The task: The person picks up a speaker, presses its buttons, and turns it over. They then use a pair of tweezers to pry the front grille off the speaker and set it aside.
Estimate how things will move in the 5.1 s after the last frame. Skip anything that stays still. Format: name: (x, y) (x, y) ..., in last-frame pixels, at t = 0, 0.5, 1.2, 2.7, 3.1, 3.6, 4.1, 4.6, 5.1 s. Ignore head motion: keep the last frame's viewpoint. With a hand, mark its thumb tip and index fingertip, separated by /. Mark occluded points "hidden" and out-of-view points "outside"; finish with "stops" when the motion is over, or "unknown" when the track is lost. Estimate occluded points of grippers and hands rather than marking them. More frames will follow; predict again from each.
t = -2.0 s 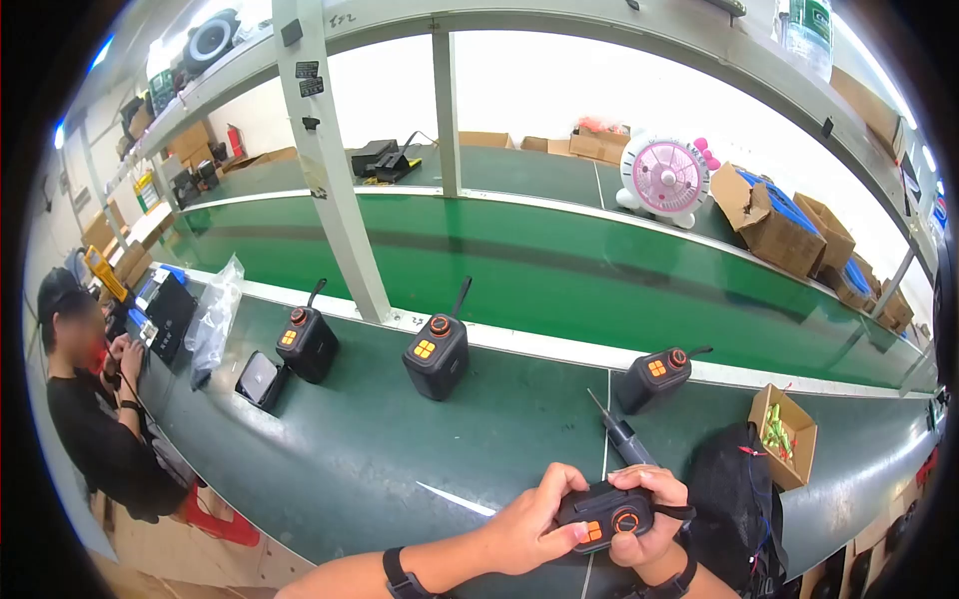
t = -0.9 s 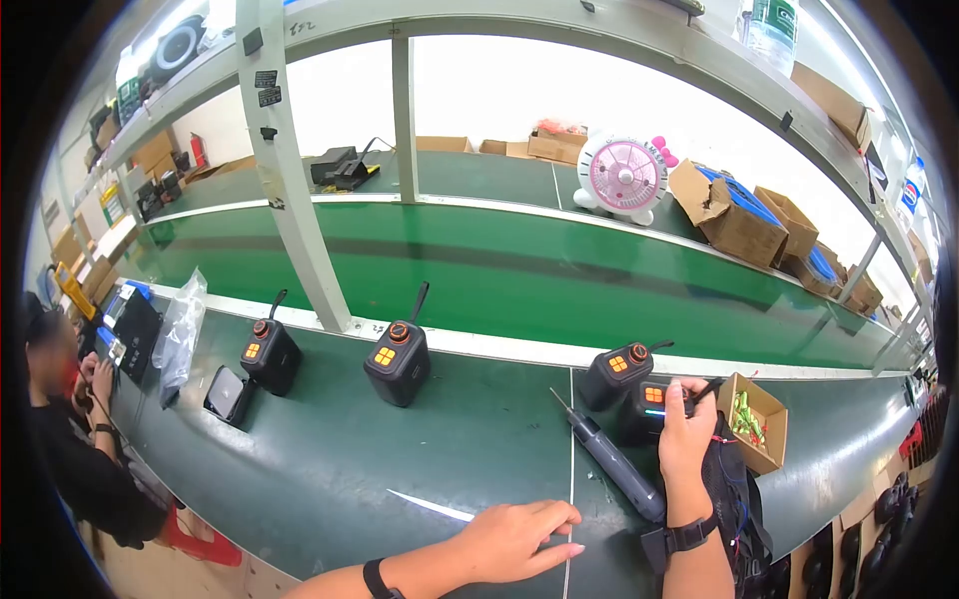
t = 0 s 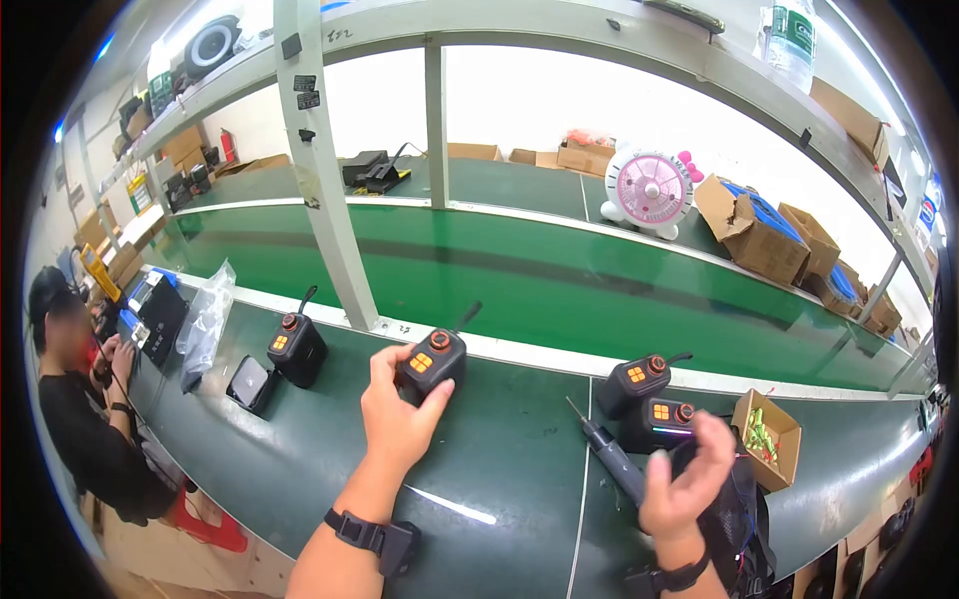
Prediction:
black speaker with orange buttons: (432, 370) (574, 496) (567, 494) (565, 495) (566, 496) (563, 493) (563, 492) (558, 488) (540, 492)
left hand: (444, 387)/(403, 348) (564, 542)/(549, 477) (550, 513)/(537, 465) (551, 512)/(532, 466) (550, 514)/(537, 467) (552, 514)/(534, 461) (552, 511)/(532, 458) (547, 499)/(529, 453) (510, 447)/(537, 463)
right hand: (657, 460)/(701, 427) (545, 545)/(609, 442) (538, 556)/(604, 441) (537, 555)/(600, 443) (536, 556)/(600, 444) (537, 553)/(600, 441) (536, 553)/(599, 440) (535, 546)/(588, 437) (535, 553)/(576, 445)

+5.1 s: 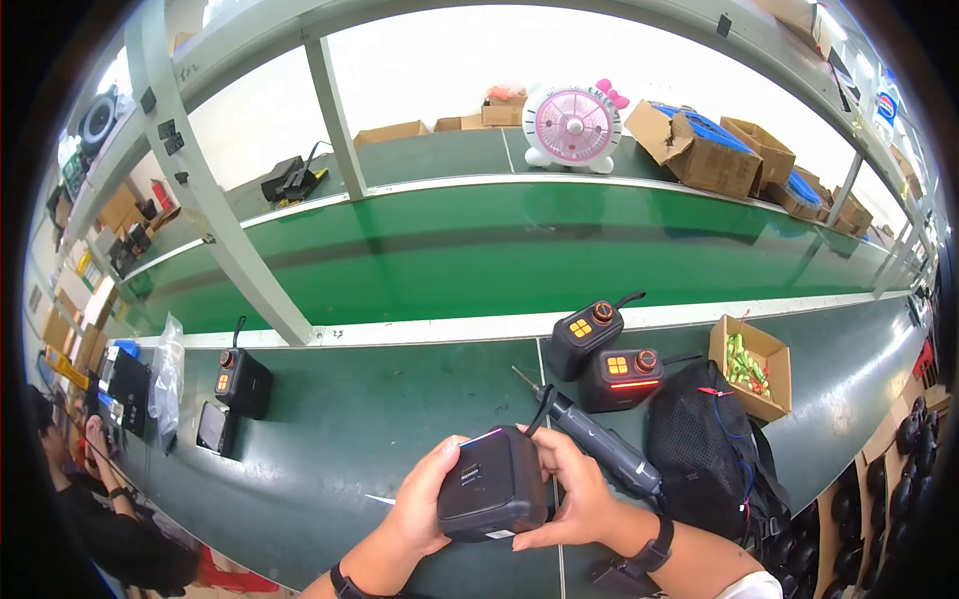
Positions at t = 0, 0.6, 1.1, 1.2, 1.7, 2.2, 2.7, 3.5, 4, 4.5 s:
black speaker with orange buttons: (491, 484) (501, 479) (454, 446) (467, 454) (475, 460) (477, 473) (493, 489) stops
left hand: (451, 439)/(486, 450) (448, 443)/(493, 450) (480, 484)/(416, 429) (497, 496)/(436, 438) (506, 498)/(442, 441) (507, 503)/(430, 464) (515, 514)/(440, 486) (515, 518)/(452, 494) (521, 527)/(472, 487) (525, 531)/(482, 487)
right hand: (504, 549)/(522, 424) (511, 542)/(532, 429) (607, 391)/(631, 344) (598, 399)/(614, 353) (598, 401)/(613, 360) stops

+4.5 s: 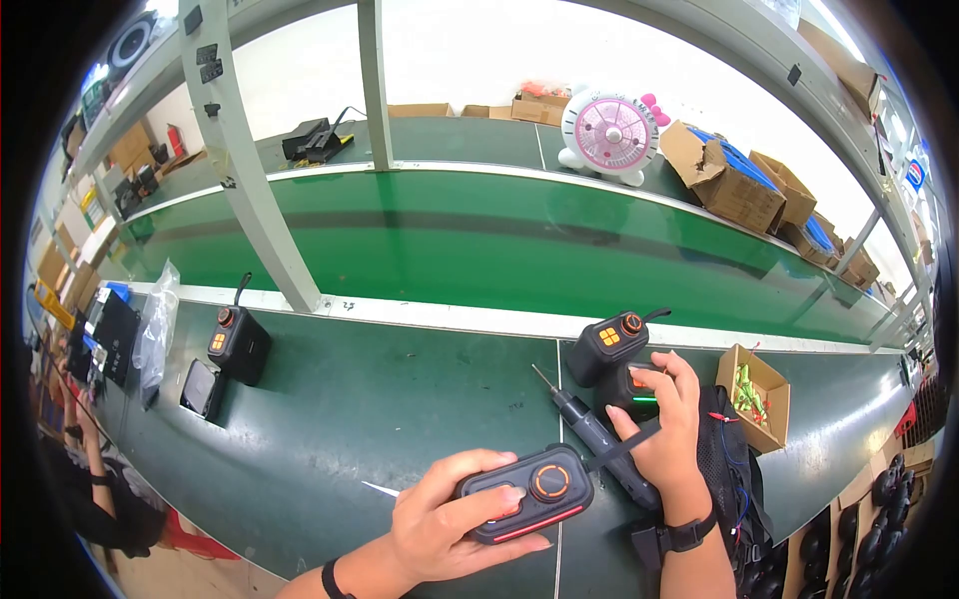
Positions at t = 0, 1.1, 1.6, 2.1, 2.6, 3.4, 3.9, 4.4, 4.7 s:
black speaker with orange buttons: (523, 494) (518, 495) (510, 491) (513, 493) (518, 490) (517, 477) (511, 474) stops
left hand: (546, 538)/(519, 492) (544, 542)/(515, 496) (536, 543)/(490, 500) (539, 548)/(471, 491) (536, 541)/(469, 487) (538, 528)/(472, 453) (504, 480)/(469, 433) (501, 474)/(464, 430) (506, 478)/(461, 427)

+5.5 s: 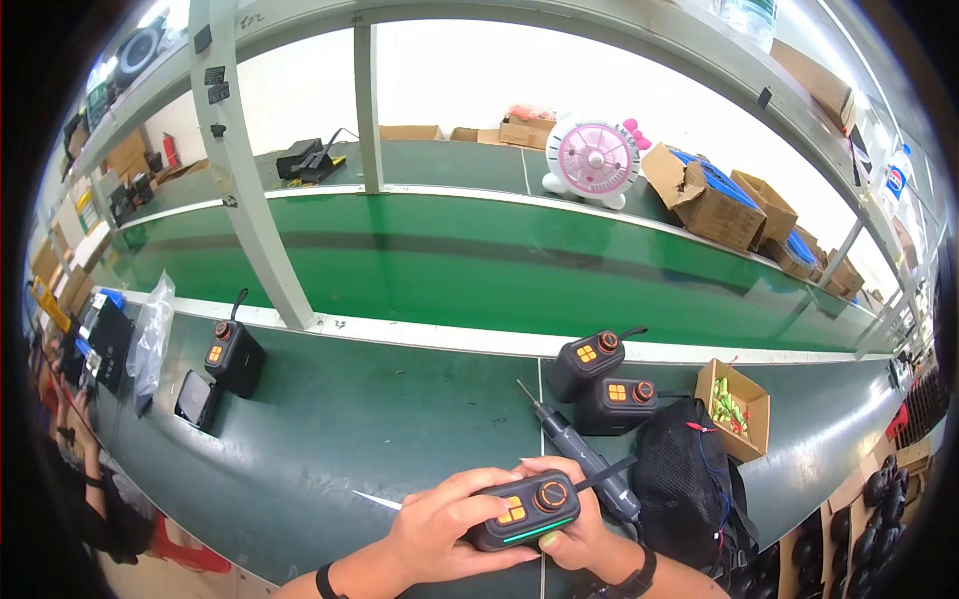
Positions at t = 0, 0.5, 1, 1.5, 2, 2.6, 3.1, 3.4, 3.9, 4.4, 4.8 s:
black speaker with orange buttons: (523, 511) (522, 511) (526, 511) (521, 513) (514, 515) (494, 556) (522, 568) (526, 570) (532, 548) (523, 511) (518, 527)
left hand: (535, 554)/(504, 502) (537, 554)/(502, 500) (519, 570)/(487, 460) (485, 506)/(492, 459) (489, 508)/(481, 472) (497, 581)/(483, 513) outside/(521, 568) outside/(504, 576) (536, 564)/(505, 546) (511, 495)/(507, 468) (506, 567)/(516, 529)
right hand: (533, 545)/(530, 461) (534, 545)/(531, 460) (539, 554)/(541, 459) (485, 555)/(552, 495) (481, 557)/(544, 498) outside/(510, 497) outside/(525, 498) outside/(519, 515) (517, 571)/(517, 502) (514, 499)/(525, 446) (485, 582)/(511, 479)

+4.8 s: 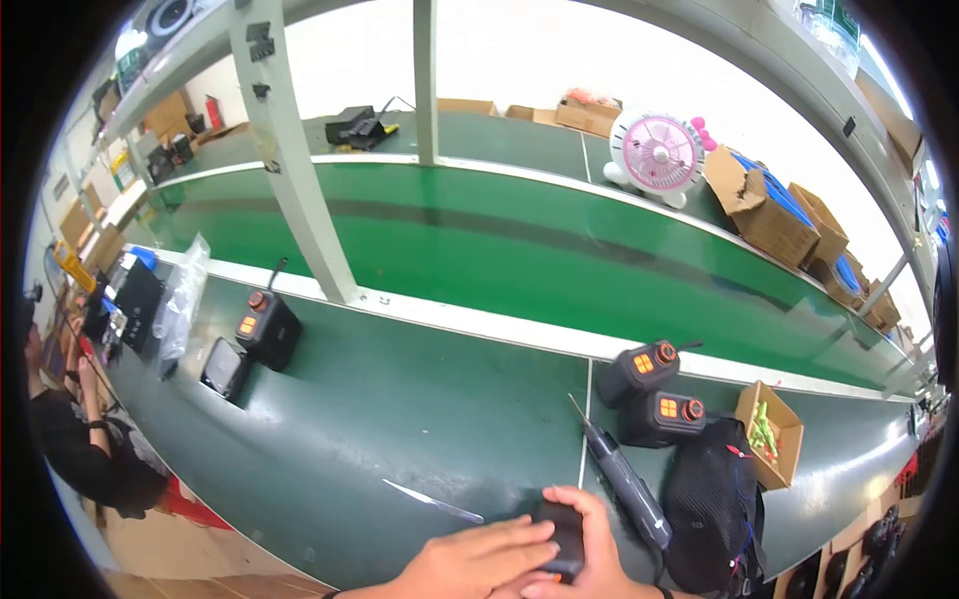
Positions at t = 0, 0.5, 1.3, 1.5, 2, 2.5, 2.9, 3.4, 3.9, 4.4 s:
black speaker with orange buttons: (556, 542) (537, 545) (536, 536) (538, 537) (536, 543) (549, 530) (566, 538) (543, 537) (578, 562) (577, 556)
left hand: (537, 580)/(554, 546) (511, 588)/(534, 565) (527, 544)/(533, 517) (529, 530)/(534, 506) (527, 537)/(531, 512) (499, 440)/(517, 441) (491, 459)/(491, 454) (528, 527)/(526, 483) outside/(566, 527) outside/(575, 533)
right hand: (514, 593)/(554, 490) (496, 597)/(517, 528) (499, 580)/(535, 497) (509, 577)/(540, 489) (510, 576)/(541, 495) (519, 572)/(543, 485) (564, 567)/(550, 487) (528, 580)/(543, 500) (566, 595)/(593, 518) (569, 582)/(590, 513)

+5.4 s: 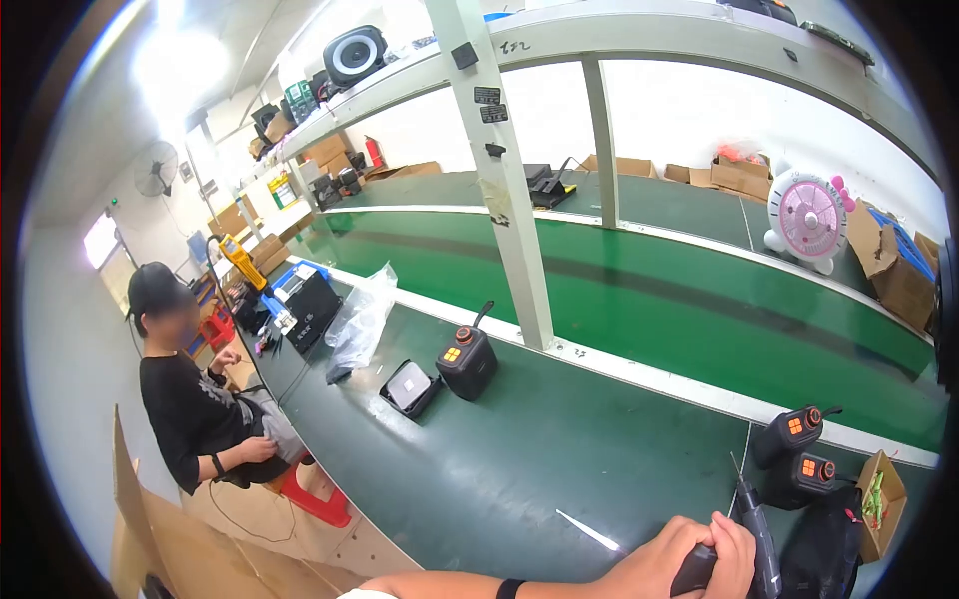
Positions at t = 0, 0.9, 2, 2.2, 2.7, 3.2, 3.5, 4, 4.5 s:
black speaker with orange buttons: (694, 571) (690, 567) (702, 576) (692, 585) (699, 581) (718, 577) (718, 575) (717, 566) (717, 556)
left hand: (698, 594)/(712, 538) (691, 595)/(701, 536) (678, 586)/(695, 532) outside/(710, 564) (690, 577)/(710, 539) outside/(728, 562) outside/(733, 568) outside/(719, 582) outside/(696, 582)
right hand: (655, 589)/(719, 522) (661, 584)/(718, 529) outside/(745, 542) outside/(725, 517) (681, 587)/(732, 521) outside/(747, 516) outside/(746, 515) outside/(730, 513) outside/(721, 525)

